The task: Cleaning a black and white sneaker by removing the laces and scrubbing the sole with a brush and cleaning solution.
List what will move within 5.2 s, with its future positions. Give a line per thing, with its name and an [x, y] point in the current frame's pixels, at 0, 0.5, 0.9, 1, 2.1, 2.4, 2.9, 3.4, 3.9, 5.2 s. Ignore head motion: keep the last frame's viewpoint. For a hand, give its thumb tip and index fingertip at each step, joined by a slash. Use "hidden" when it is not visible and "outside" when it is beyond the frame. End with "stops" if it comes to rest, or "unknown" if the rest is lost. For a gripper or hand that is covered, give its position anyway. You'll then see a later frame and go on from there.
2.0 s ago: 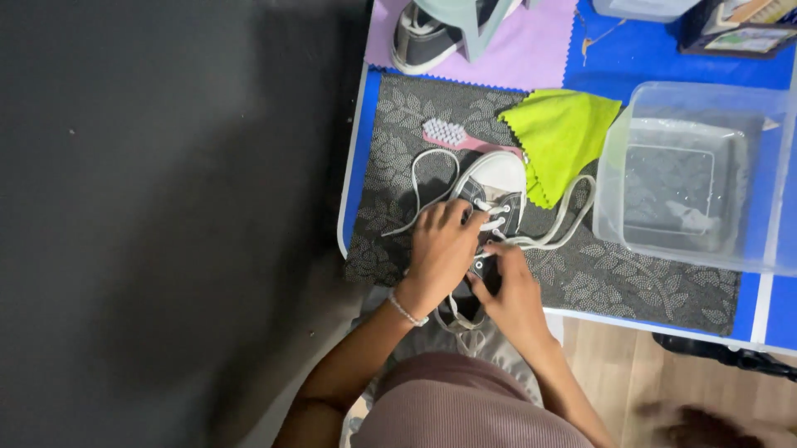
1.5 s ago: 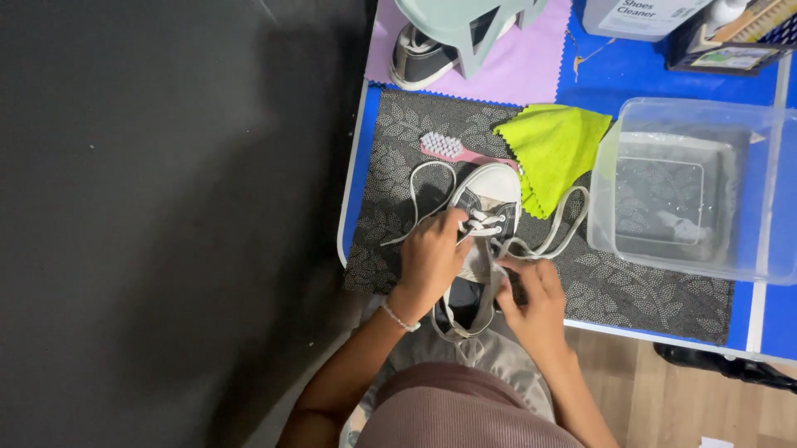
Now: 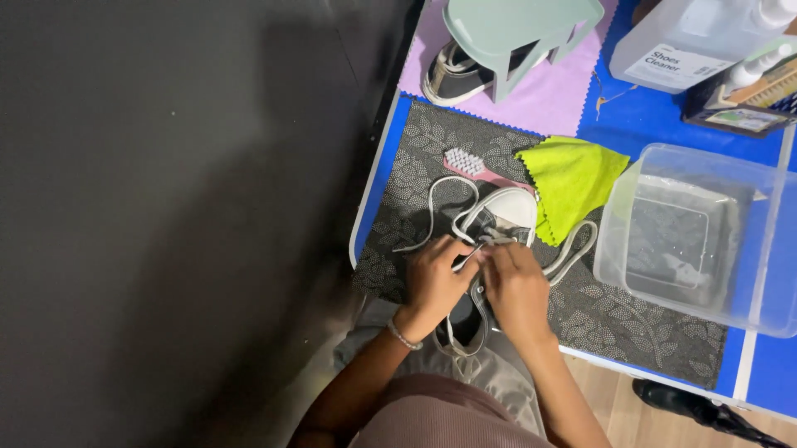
black and white sneaker: [483, 268] [471, 258] [470, 258] [470, 259] [468, 261] stops
white shoelace: [483, 239] [515, 249] [488, 230] [488, 230] [521, 264] [511, 246] [502, 241] [508, 239] [510, 242] [484, 231]
left hand: [474, 255]/[467, 256] [460, 243]/[451, 247] [463, 248]/[457, 252] [465, 249]/[459, 251] [457, 231]/[469, 227] [467, 250]/[465, 234] [441, 202]/[450, 215] [453, 230]/[463, 235] [465, 245]/[474, 251] [399, 163]/[408, 167]
right hand: [483, 257]/[489, 251] [583, 278]/[593, 267] [472, 254]/[474, 242] [474, 251]/[477, 242] [575, 273]/[604, 247] [453, 289]/[498, 251] [485, 300]/[492, 273] [483, 297]/[523, 265] [499, 300]/[510, 295] [493, 303]/[502, 300]

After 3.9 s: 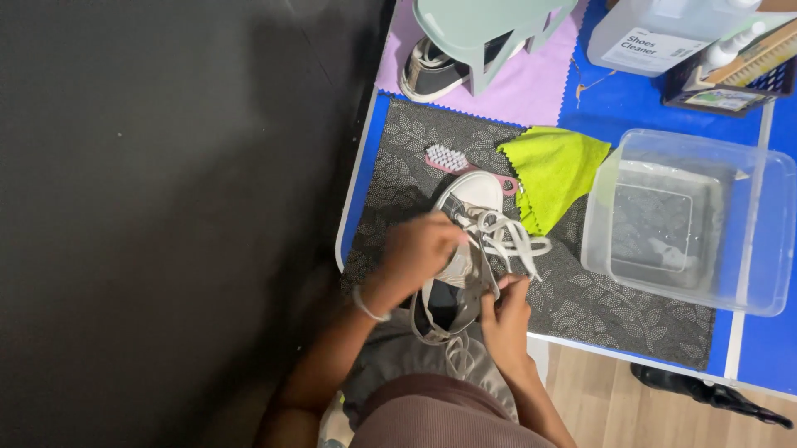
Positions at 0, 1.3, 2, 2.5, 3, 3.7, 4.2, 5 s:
white shoelace: [498, 236] [470, 229] [464, 223] [437, 224] [458, 167] [481, 228] [468, 199] [478, 238]
left hand: [454, 242]/[463, 248] [380, 165]/[389, 168] [407, 101]/[423, 116] [480, 67]/[509, 68] [466, 265]/[460, 223] [443, 250]/[439, 250] [441, 257]/[440, 258] [427, 247]/[428, 250]
right hand: [493, 295]/[503, 289] [486, 298]/[495, 294] [486, 290]/[493, 293] [490, 305]/[502, 292] [475, 250]/[478, 236] [523, 237]/[531, 222] [460, 248]/[464, 247] [502, 265]/[502, 252]

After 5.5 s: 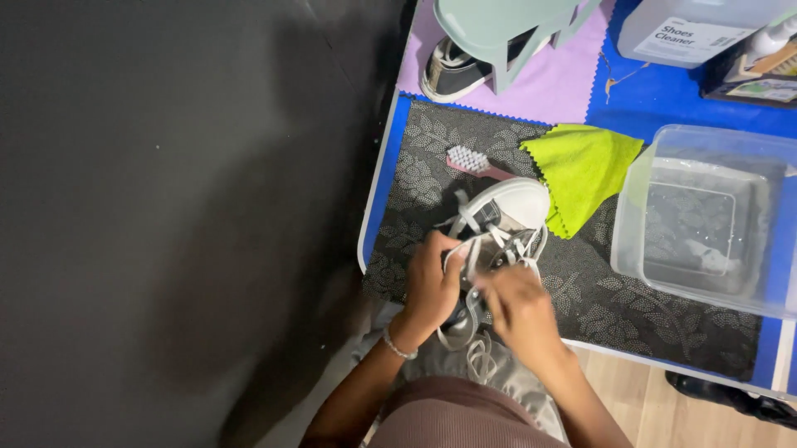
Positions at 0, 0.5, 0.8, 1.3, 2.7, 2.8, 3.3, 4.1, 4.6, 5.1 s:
black and white sneaker: [489, 249] [464, 246] [469, 248] [473, 246] [493, 272] [499, 270] [492, 271] stops
white shoelace: [498, 240] [510, 253] [524, 255] [547, 231] [443, 154] [445, 149] [465, 167] [438, 202] [436, 199] [435, 195]
left hand: [458, 249]/[457, 249] [436, 226]/[436, 222] [460, 218]/[483, 207] [476, 213]/[477, 208] [300, 6]/[279, 44] [318, 17]/[296, 46] [446, 86]/[436, 72] [483, 237]/[493, 223] [476, 230]/[468, 229] [479, 227]/[479, 227]
right hand: [494, 284]/[497, 308] outside [673, 317]/[674, 317] [452, 273]/[490, 261] [517, 293]/[533, 278] [518, 294]/[535, 278] [506, 295]/[527, 269] [589, 250]/[584, 215] [513, 280]/[532, 252] [523, 285]/[537, 255]

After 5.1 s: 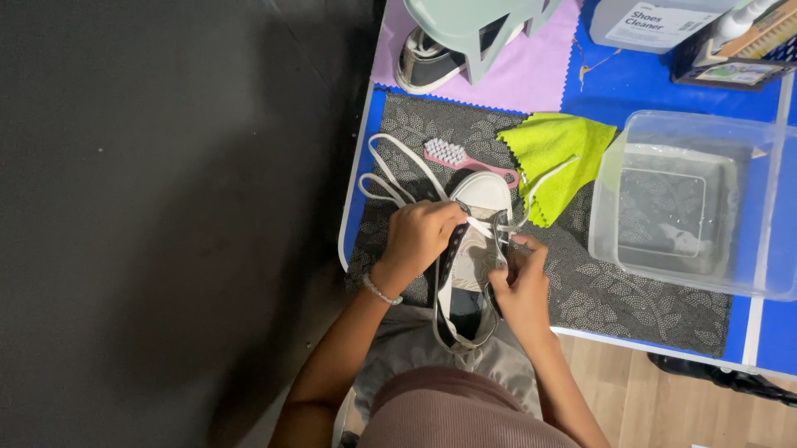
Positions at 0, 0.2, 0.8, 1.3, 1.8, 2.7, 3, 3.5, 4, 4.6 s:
white shoelace: [413, 187] [417, 193] [291, 111] [527, 215] [515, 223] [516, 217] [460, 215] [390, 130] [422, 111] [419, 132]
left hand: [459, 217]/[459, 217] [431, 193]/[436, 195] [222, 70]/[242, 46] [536, 185]/[564, 179] [363, 185]/[397, 176] [491, 246]/[494, 244] [433, 189]/[455, 192] [408, 121]/[410, 138] [433, 129]/[421, 120] [488, 266]/[464, 227]
right hand: [505, 273]/[518, 243] [508, 273]/[521, 244] [505, 269]/[495, 249] [492, 268]/[568, 152] [625, 227]/[577, 244] [579, 184]/[532, 197] [491, 221]/[470, 240] [479, 274]/[473, 250] [530, 235]/[526, 220] [515, 184]/[501, 171]

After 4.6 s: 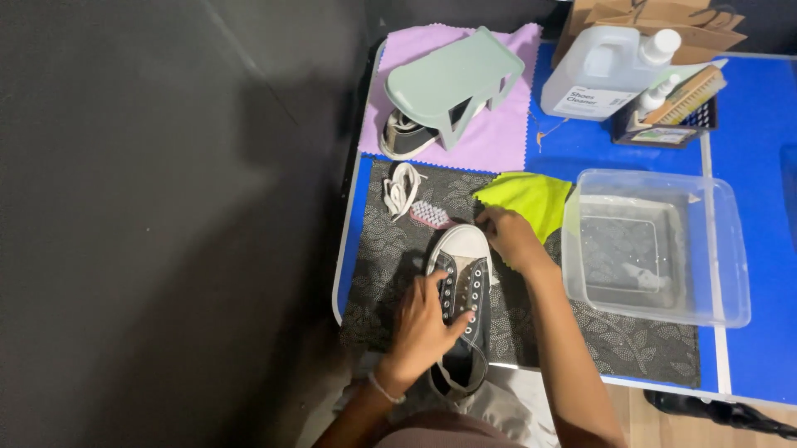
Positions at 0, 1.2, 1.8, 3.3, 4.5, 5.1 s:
black and white sneaker: [461, 306] [431, 287] [432, 282] [426, 293] stops
pink handled brush: [448, 223] [520, 254] [517, 242] [517, 241] [744, 123] [702, 115]
wooden scrub brush: [686, 96] [686, 96] [682, 101] [506, 305] stops
left hand: [472, 311]/[447, 277] [398, 274]/[391, 273] stops
right hand: [491, 234]/[477, 223] [548, 235]/[546, 228] [699, 79]/[732, 71] [522, 270]/[510, 252] [772, 127]/[752, 116] [742, 106]/[741, 104]

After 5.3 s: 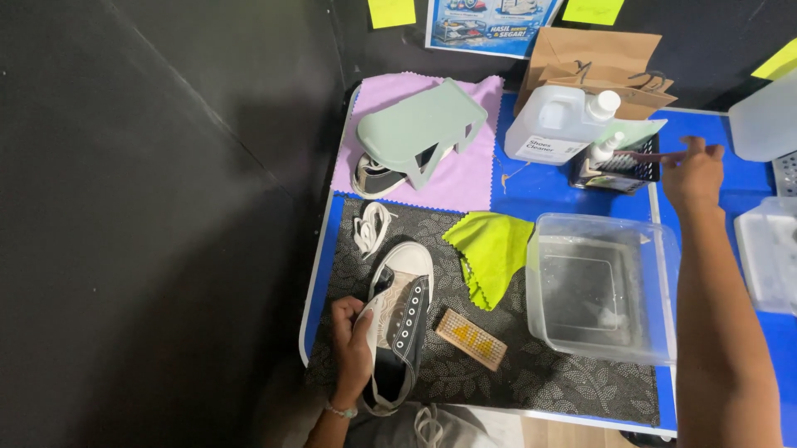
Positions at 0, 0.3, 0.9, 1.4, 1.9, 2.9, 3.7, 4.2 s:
black and white sneaker: [397, 326] [399, 325] [400, 323] [399, 307] [388, 337] [395, 337] [429, 299] [424, 297]
pink handled brush: [650, 157] [640, 173] stops
wooden scrub brush: [471, 340] [471, 340] [465, 338] [499, 376] [639, 327] [593, 280] [616, 346] [622, 359]
left hand: [366, 313]/[362, 310] [369, 313]/[363, 311] [386, 325]/[376, 306] [426, 344]/[395, 316] [370, 367]/[380, 332] [377, 342]/[424, 314] [414, 293]/[453, 288] [409, 292]/[451, 284]
right hand: [673, 158]/[687, 138] [658, 175]/[680, 140] [463, 360]/[479, 320] [477, 396]/[494, 369] [641, 345]/[667, 308] [586, 291]/[609, 272] [613, 363]/[632, 337] [608, 373]/[643, 358]

